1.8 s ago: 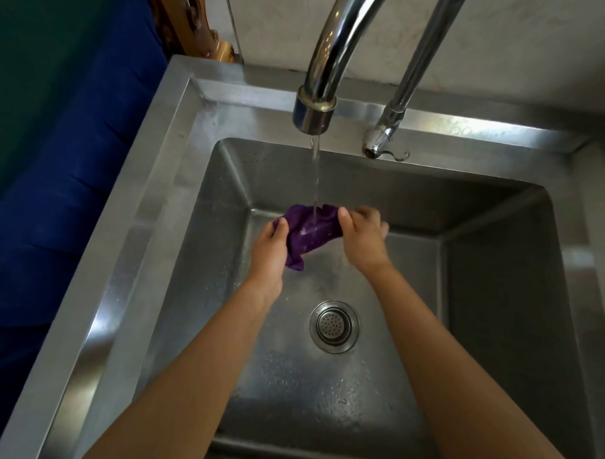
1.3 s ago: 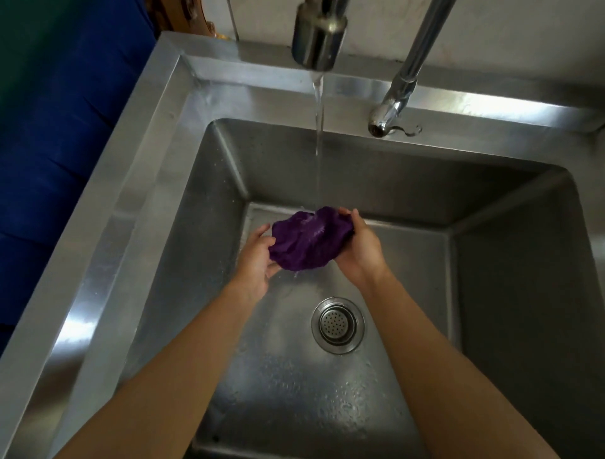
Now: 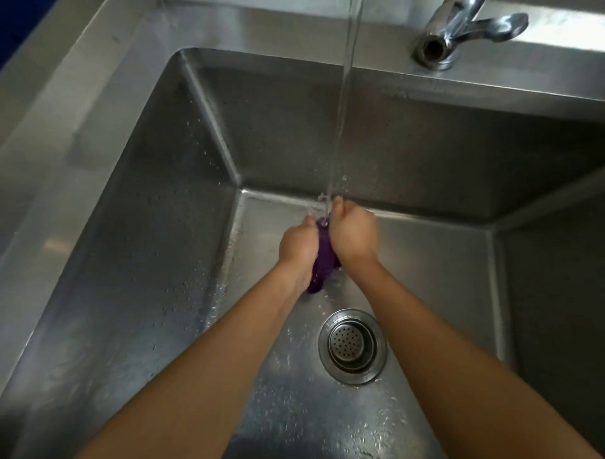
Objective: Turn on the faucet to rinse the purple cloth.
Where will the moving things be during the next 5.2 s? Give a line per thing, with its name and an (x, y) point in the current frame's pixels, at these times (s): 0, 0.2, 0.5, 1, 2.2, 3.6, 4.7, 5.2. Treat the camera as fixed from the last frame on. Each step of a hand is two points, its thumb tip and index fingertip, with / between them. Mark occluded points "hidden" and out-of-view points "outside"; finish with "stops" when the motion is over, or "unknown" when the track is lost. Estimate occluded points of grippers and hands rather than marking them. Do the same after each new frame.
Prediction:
purple cloth: (323, 256) (329, 248) (318, 241) (318, 251) (330, 243) (319, 252) (327, 264) (321, 244)
left hand: (312, 213)/(330, 227) (325, 217)/(330, 225) (305, 209)/(325, 218) (320, 213)/(335, 230) (313, 209)/(330, 226) (316, 200)/(338, 217) (305, 208)/(318, 237) (299, 225)/(306, 208)
right hand: (340, 192)/(333, 212) (350, 204)/(341, 217) (301, 226)/(308, 209) (318, 199)/(328, 213) (326, 199)/(323, 215) (309, 202)/(323, 203) (336, 210)/(329, 223) (335, 241)/(328, 248)

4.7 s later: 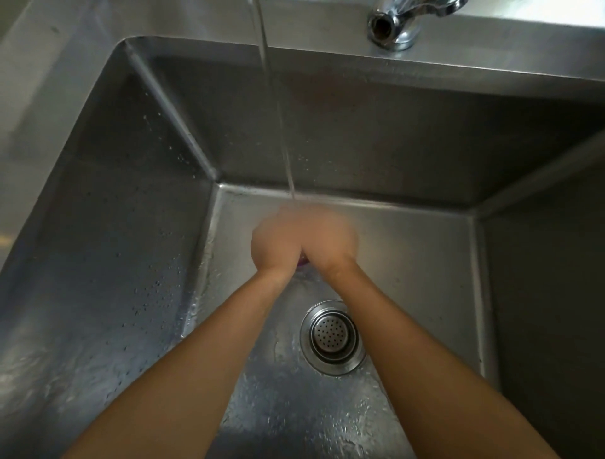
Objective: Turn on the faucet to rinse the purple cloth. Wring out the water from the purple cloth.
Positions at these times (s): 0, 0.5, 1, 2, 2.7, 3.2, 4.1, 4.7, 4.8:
purple cloth: (303, 257) (297, 238) (275, 203) (303, 236) (301, 231) (309, 207) (336, 213) stops
chrome faucet lever: (446, 6) (446, 6) (446, 6) (446, 6) (446, 6) (421, 17) (434, 43) stops
left hand: (279, 201)/(294, 230) (274, 218)/(281, 202) (282, 168)/(301, 195) (300, 207)/(309, 221) (299, 193)/(304, 207) (295, 170)/(311, 180) (321, 190)/(345, 202) (328, 196)/(342, 199) (326, 190)/(336, 204)
right hand: (310, 202)/(306, 216) (310, 234)/(305, 241) (258, 188)/(274, 206) (309, 185)/(311, 201) (360, 175)/(338, 171) outside/(402, 21) (323, 200)/(334, 186) (295, 232)/(308, 154) (303, 214)/(314, 156)

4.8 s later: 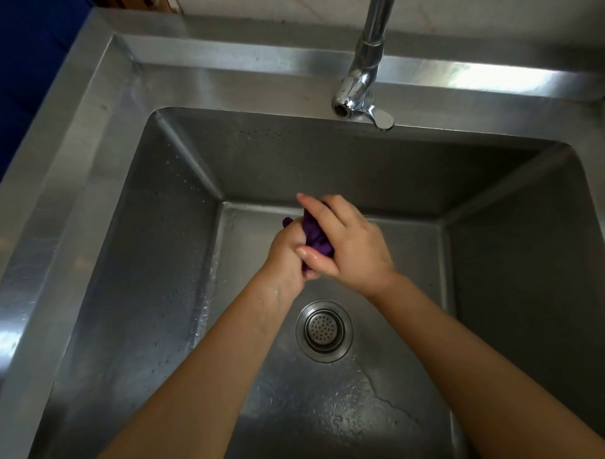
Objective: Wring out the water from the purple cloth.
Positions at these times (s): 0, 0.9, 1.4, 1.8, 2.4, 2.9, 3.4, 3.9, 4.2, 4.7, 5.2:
purple cloth: (316, 237) (314, 234) (308, 224) (305, 229) (309, 211) (304, 223) (298, 227) (300, 217) (308, 226) (300, 220) (303, 242)
left hand: (312, 214)/(320, 227) (302, 208)/(315, 227) (301, 204)/(307, 213) (301, 208)/(310, 223) (283, 188)/(304, 213) (284, 183)/(303, 212) (288, 217)/(306, 218) (283, 195)/(299, 233) (291, 186)/(297, 221) (282, 193)/(293, 212) (302, 221)/(309, 233)
right hand: (293, 241)/(301, 194) (319, 201)/(318, 200) (289, 242)/(292, 195) (285, 243)/(297, 205) (323, 187)/(312, 208) (317, 197)/(308, 214) (278, 216)/(288, 207) (313, 195)/(309, 213) (322, 199)/(310, 219) (288, 215)/(293, 192) (303, 204)/(311, 216)

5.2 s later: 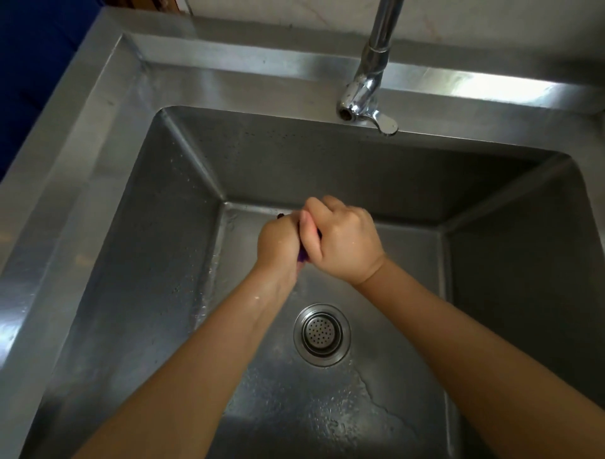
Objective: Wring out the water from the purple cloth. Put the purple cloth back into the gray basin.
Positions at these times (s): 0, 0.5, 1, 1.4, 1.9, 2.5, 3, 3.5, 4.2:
purple cloth: (302, 244) (328, 233) (412, 223) (455, 276) (571, 354) hidden hidden hidden hidden
left hand: (303, 223)/(309, 235) (313, 204)/(329, 238) (399, 176)/(408, 233) (471, 237)/(459, 236) (563, 371)/(557, 337) unknown
right hand: (305, 206)/(312, 219) (349, 203)/(340, 222) (457, 182)/(429, 206) (492, 243)/(443, 260) (593, 379)/outside unknown

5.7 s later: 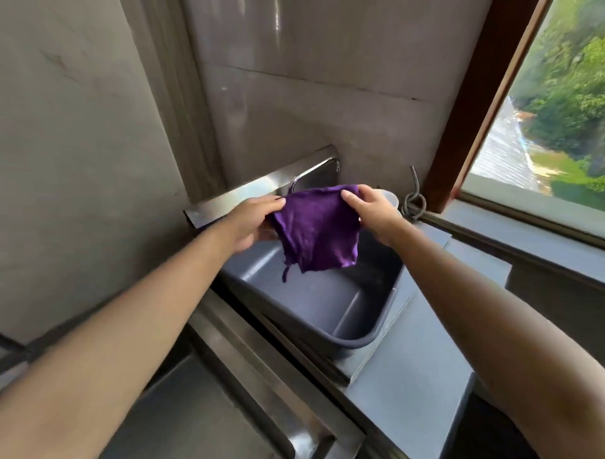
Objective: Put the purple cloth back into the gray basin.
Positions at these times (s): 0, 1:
purple cloth: (319, 228) (291, 287)
left hand: (287, 204)/(294, 207) (278, 274)/(290, 265)
right hand: (342, 193)/(340, 198) (300, 279)/(300, 264)

